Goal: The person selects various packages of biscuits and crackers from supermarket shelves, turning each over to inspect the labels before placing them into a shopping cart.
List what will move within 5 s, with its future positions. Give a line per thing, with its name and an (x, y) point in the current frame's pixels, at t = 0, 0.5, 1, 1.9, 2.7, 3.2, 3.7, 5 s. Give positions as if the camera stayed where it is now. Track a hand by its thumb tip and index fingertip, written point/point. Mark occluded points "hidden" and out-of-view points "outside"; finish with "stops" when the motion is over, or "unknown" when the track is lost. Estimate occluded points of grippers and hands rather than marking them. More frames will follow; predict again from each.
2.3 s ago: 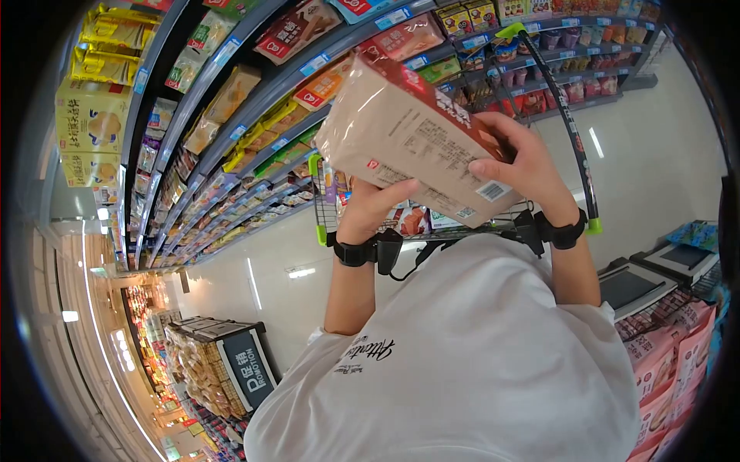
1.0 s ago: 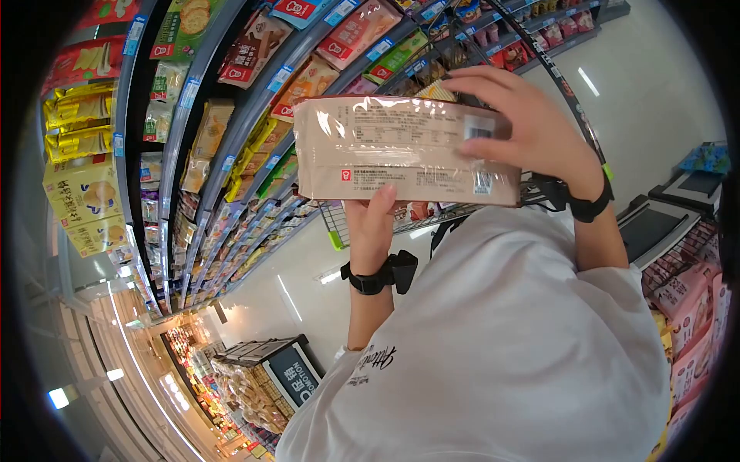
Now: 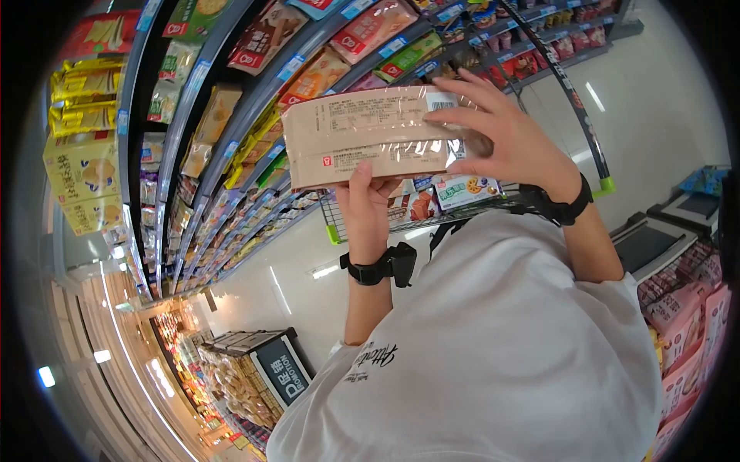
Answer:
brown Garden chocolate wafer pack: (384, 136) (371, 133) (384, 142) (433, 180) (468, 193) (464, 180) (479, 164) (479, 164)
left hand: (361, 163)/(367, 146) (329, 160)/(348, 143) (343, 162)/(348, 145) (409, 187)/(414, 187) (427, 181)/(430, 183) (425, 170)/(429, 169) (313, 222)/(310, 220) (219, 146)/(211, 138)
right hand: (461, 155)/(443, 119) (442, 155)/(404, 119) (443, 158)/(427, 129) (464, 163)/(466, 153) (481, 164)/(488, 158) (471, 158)/(475, 153) (504, 201)/(512, 195) (479, 88)/(489, 86)

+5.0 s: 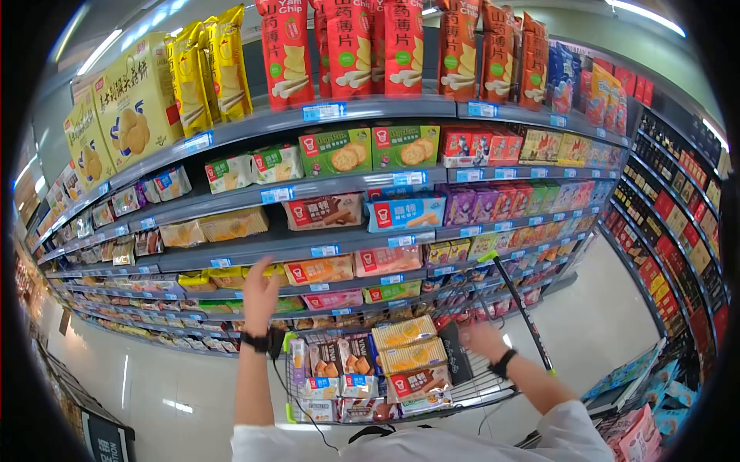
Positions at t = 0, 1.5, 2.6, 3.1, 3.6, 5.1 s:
green Pop-Pan cracker box: (406, 147) (429, 268) (468, 352) (428, 350) (401, 359) (402, 357)
left hand: (278, 278)/(273, 264) (389, 254)/(373, 215) (466, 361)/(437, 339) (416, 383)/(384, 335) (371, 352)/(353, 316) (350, 360)/(349, 337)
right hand: (464, 338)/(469, 337) (482, 241)/(476, 219) (510, 336)/(504, 305) (465, 365)/(465, 309) (434, 349)/(439, 319) (443, 335)/(421, 330)

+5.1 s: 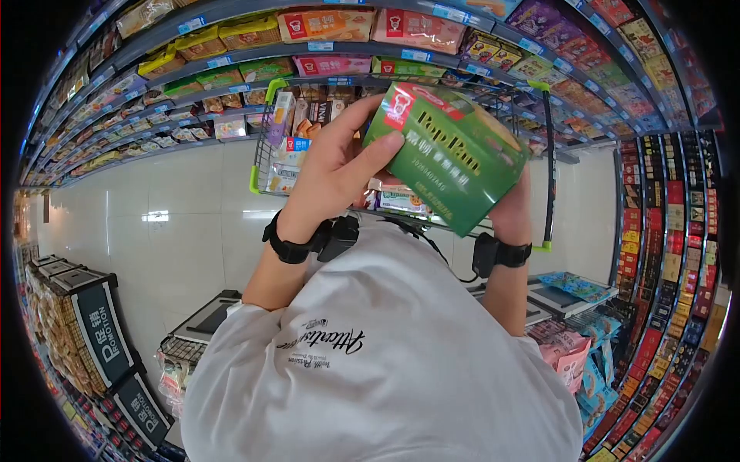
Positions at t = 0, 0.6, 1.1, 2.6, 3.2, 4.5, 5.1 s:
green Pop-Pan cracker box: (449, 156) (438, 136) (433, 137) (389, 161) (387, 100) (404, 118) (381, 122)
left hand: (401, 141)/(395, 99) (406, 151)/(373, 70) (365, 144)/(360, 72) (334, 100)/(390, 95) (320, 115)/(371, 116) (314, 112)/(339, 77) (317, 119)/(328, 107)
right hand: (526, 150)/(494, 126) (516, 147)/(486, 132) (531, 153)/(509, 130) (456, 236)/(496, 130) (436, 145)/(472, 74) (470, 149)/(482, 100) (445, 147)/(433, 131)

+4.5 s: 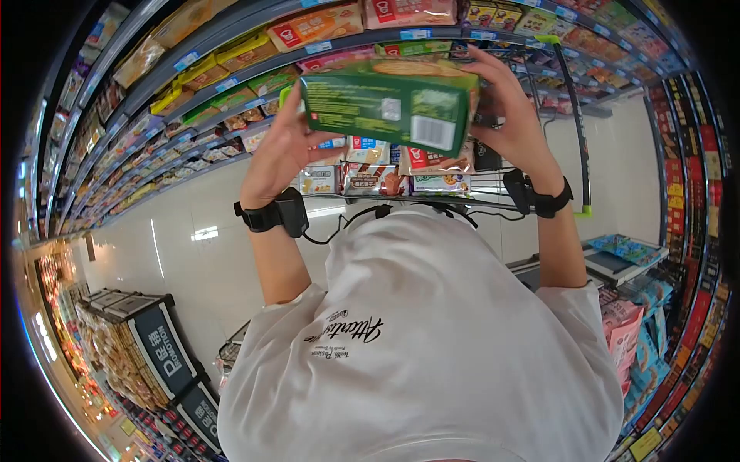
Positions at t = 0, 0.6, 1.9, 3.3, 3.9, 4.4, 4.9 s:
green Pop-Pan cracker box: (390, 106) (380, 112) (368, 95) (376, 107) (376, 107) (376, 107) hidden
blue Garden wafer pack: hidden hidden hidden outside outside outside (475, 25)
left hand: (293, 125)/(317, 82) (315, 124)/(326, 109) (350, 110)/(349, 107) (359, 188)/(329, 176) outside outside (440, 11)/outside
right hand: (470, 122)/(466, 67) (449, 123)/(439, 109) (391, 112)/(390, 108) (508, 212)/(506, 205) outside outside (542, 15)/outside

